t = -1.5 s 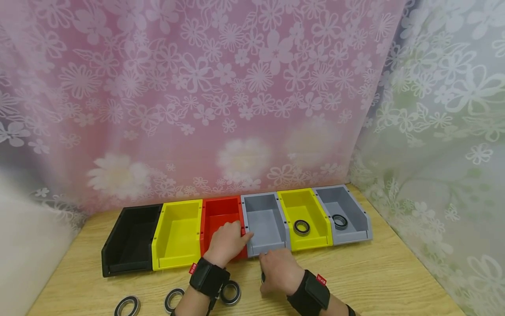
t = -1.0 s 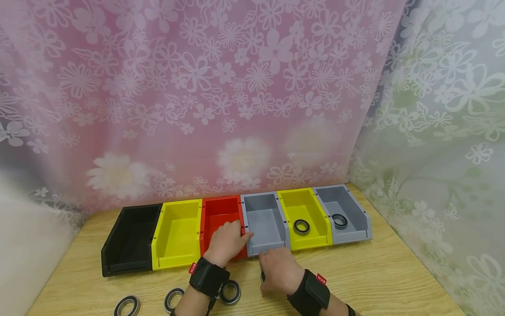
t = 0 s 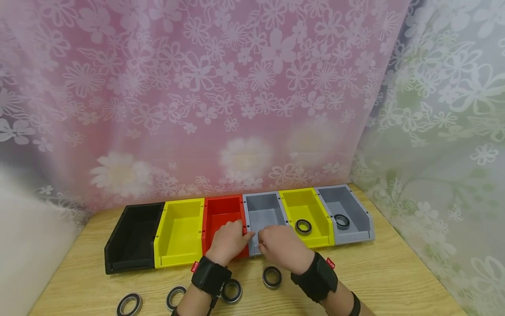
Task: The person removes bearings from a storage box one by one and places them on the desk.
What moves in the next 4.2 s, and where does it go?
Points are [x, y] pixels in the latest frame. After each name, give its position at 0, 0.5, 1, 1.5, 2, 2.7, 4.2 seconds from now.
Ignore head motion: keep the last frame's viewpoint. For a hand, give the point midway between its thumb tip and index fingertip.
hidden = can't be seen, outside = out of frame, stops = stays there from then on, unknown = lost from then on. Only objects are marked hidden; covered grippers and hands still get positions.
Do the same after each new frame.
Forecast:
left hand: [252, 237] [253, 237] [253, 236] [253, 236] [253, 236] [253, 236] [290, 223]
right hand: [264, 245] [259, 217] [266, 212] [274, 208] [287, 201] [298, 202] [302, 200]

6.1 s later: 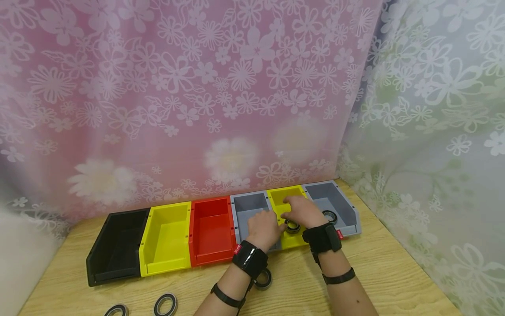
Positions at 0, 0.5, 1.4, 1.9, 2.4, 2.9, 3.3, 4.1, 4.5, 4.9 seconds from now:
black and silver ring bearing: [292, 226] [292, 226] [291, 227] [289, 224] [288, 221] stops
right hand: [286, 209] [287, 215] [292, 224] [290, 226] [292, 227] [293, 226] [292, 226] [296, 219] [292, 219] [291, 224]

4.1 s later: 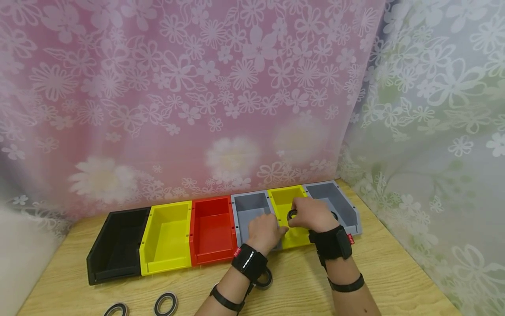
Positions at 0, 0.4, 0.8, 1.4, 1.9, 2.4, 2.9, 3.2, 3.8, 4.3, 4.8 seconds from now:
black and silver ring bearing: [293, 217] [292, 216] [292, 219] [303, 259] [301, 270] [301, 272] [302, 272] [307, 275] stops
right hand: [297, 219] [293, 219] [292, 224] [306, 260] [303, 267] [305, 273] [304, 271] [297, 253] [296, 209] [305, 202] [322, 196]

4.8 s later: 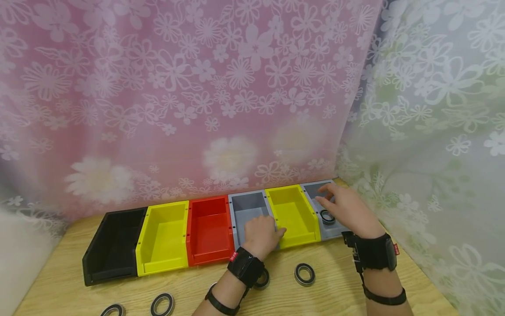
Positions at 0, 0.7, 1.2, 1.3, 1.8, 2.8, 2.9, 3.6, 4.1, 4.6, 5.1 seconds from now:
left hand: [281, 232] [304, 212] [320, 220] [321, 221] [320, 226] stops
right hand: [320, 196] [326, 196] [325, 198] [324, 198] [323, 198] [326, 211] [327, 212] [326, 218] [326, 220] [329, 213] [332, 208]

